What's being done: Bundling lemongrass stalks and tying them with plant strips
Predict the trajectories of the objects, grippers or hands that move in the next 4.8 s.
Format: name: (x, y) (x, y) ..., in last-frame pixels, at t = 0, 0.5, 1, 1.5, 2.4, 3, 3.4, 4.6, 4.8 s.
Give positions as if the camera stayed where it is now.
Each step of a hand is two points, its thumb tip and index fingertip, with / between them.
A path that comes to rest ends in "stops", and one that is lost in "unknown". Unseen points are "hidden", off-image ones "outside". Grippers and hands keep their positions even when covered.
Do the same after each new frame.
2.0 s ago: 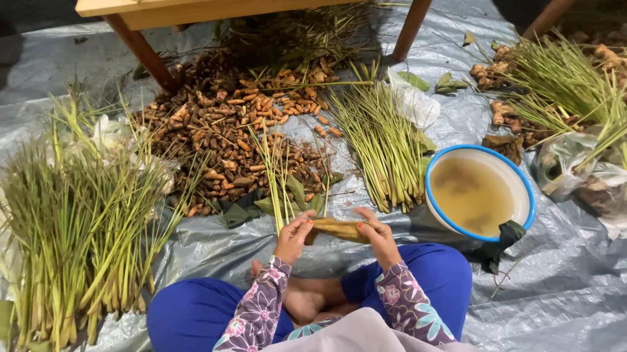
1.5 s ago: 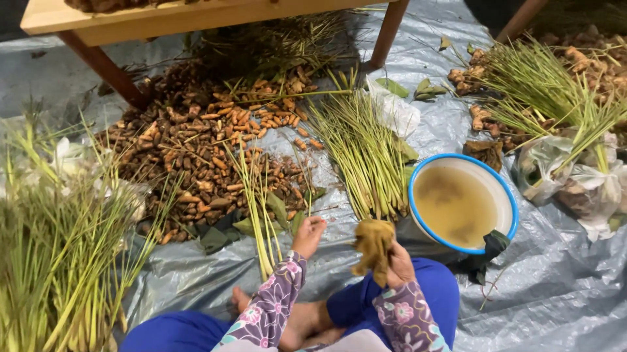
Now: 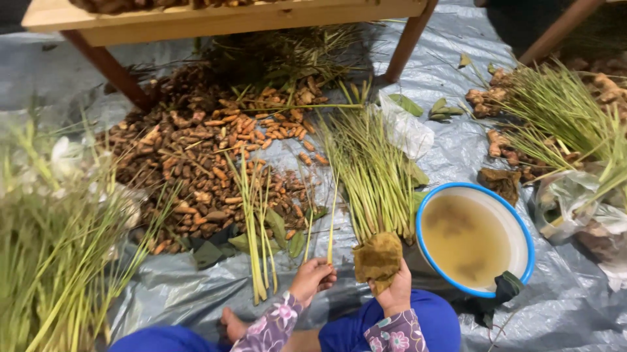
brownish-yellow cloth: (378, 259) (310, 284) (310, 290) (308, 290) (304, 297) stops
single lemongrass stalk: (334, 207) (320, 223) (328, 237) (324, 239) (319, 257) (316, 261) (316, 274) (313, 297) (309, 303)
left hand: (333, 265)/(332, 264) (308, 290)/(310, 285) (309, 307)/(308, 308) (310, 312)/(308, 312) (307, 327)/(308, 333) (311, 317)/(312, 312) (307, 330)/(308, 322) (301, 340)/(304, 332) (300, 340)/(302, 333)
right hand: (395, 253)/(380, 246) (312, 285)/(307, 279) (312, 283)/(309, 284) (311, 283)/(308, 284) (313, 285)/(310, 289) (307, 288)/(306, 289) (311, 283)/(309, 285) stops

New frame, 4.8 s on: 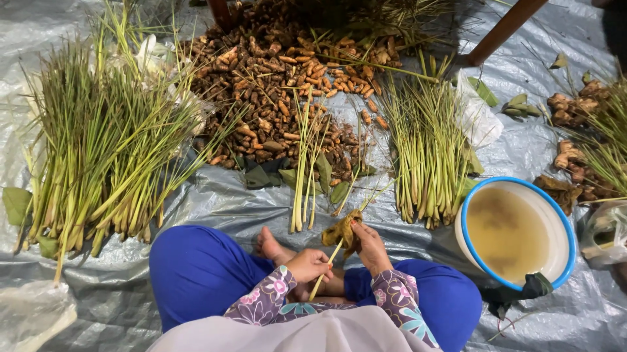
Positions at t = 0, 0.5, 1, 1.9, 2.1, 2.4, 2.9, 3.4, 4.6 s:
brownish-yellow cloth: (343, 232) (340, 233) (342, 232) (343, 229) (343, 229) (345, 228) (345, 228) (349, 227) (354, 225)
single lemongrass stalk: (342, 242) (337, 246) (332, 244) (329, 244) (328, 244) (328, 247) (326, 246) (323, 247) (311, 249)
left hand: (332, 266)/(333, 263) (334, 256)/(337, 252) (322, 261)/(325, 259) (309, 267)/(312, 266) (308, 268)/(311, 267) (315, 266)/(318, 264) (318, 256)/(321, 255) (308, 262)/(311, 261) (291, 267)/(294, 266)
right hand: (352, 223)/(349, 226) (348, 226)/(345, 227) (350, 223)/(347, 225) (354, 221)/(351, 223) (354, 222)/(351, 222) (355, 220)/(351, 221) (355, 220)/(352, 220) (358, 220)/(355, 219) (364, 216)/(360, 215)

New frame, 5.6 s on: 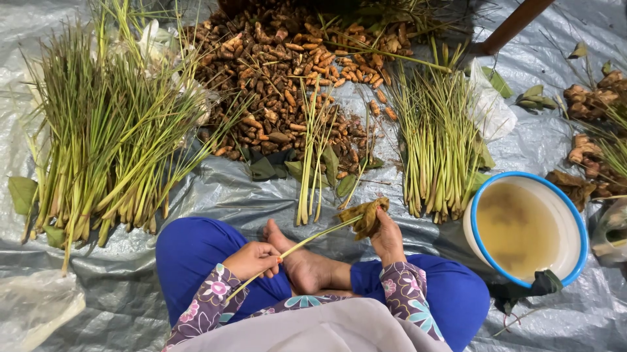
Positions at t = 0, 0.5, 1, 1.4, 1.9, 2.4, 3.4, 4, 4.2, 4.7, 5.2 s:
brownish-yellow cloth: (364, 217) (367, 216) (375, 213) (348, 222) (360, 217) (340, 223) (345, 229) (352, 225) stops
single lemongrass stalk: (303, 242) (304, 239) (282, 208) (336, 220) (355, 224) (354, 202) (345, 191) (365, 213) (360, 222) (346, 236) (342, 240)
left hand: (279, 260)/(284, 259) (277, 258)/(282, 257) (276, 218)/(280, 220) (338, 217)/(339, 221) (333, 244)/(335, 243) (337, 235)/(341, 225) (327, 232)/(329, 223) (338, 253)/(336, 241) (335, 255)/(335, 245) (339, 248)/(342, 245) (329, 257)/(333, 254)
right hand: (379, 209)/(374, 208) (381, 207)/(376, 206) (395, 204)/(385, 202) (358, 221)/(354, 218) (375, 210)/(368, 206) (346, 227)/(344, 218) (345, 221)/(335, 219) (358, 219)/(356, 217) (361, 217)/(358, 216) (356, 220)/(353, 219) (360, 217)/(357, 217)

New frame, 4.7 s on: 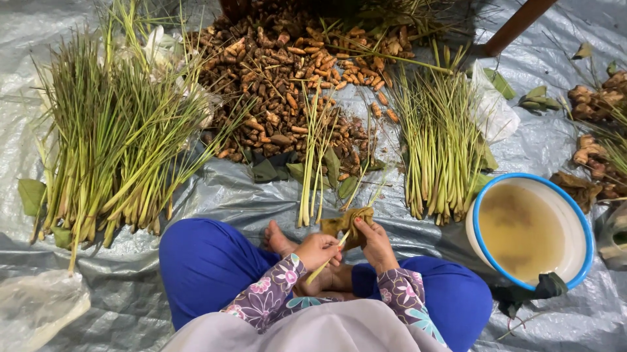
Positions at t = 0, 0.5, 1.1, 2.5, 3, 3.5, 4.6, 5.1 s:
brownish-yellow cloth: (350, 225) (354, 223) (351, 224) (360, 219) (361, 219) (362, 219) (370, 216) (372, 216)
single lemongrass stalk: (346, 236) (342, 239) (340, 238) (329, 241) (324, 243) (320, 241) (314, 239) (311, 237)
left hand: (339, 248)/(342, 245) (329, 256)/(332, 254) (329, 248)/(334, 249) (301, 261)/(306, 264) (294, 262)/(299, 266) (285, 262)/(290, 265) (274, 257)/(277, 263) (270, 254)/(273, 261)
right hand: (355, 220)/(353, 219) (360, 217)/(357, 217) (357, 218)/(354, 218) (368, 212)/(365, 211) (369, 212)/(366, 211) (372, 211)/(369, 210) (379, 209)/(376, 207) (381, 210)/(379, 206)

